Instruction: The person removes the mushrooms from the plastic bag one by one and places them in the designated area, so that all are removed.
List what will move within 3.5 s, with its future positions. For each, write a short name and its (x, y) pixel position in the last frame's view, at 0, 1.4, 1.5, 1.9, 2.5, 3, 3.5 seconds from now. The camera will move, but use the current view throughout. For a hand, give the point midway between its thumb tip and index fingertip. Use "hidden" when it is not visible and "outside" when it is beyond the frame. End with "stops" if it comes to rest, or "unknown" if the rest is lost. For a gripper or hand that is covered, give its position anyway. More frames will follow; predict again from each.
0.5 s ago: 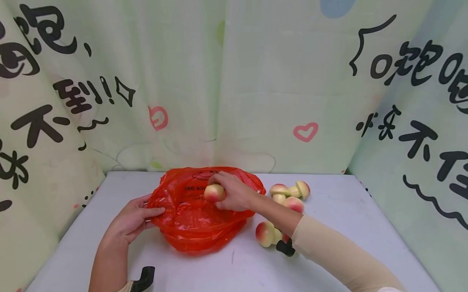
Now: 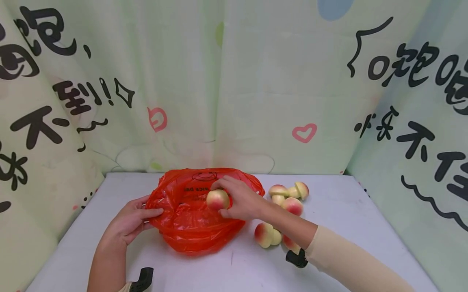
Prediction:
red-capped toy mushroom: (218, 200) (247, 239) (248, 242) (249, 249) stops
right hand: (222, 200) (251, 238) (251, 241) (252, 247) (255, 250) (254, 252) (253, 244)

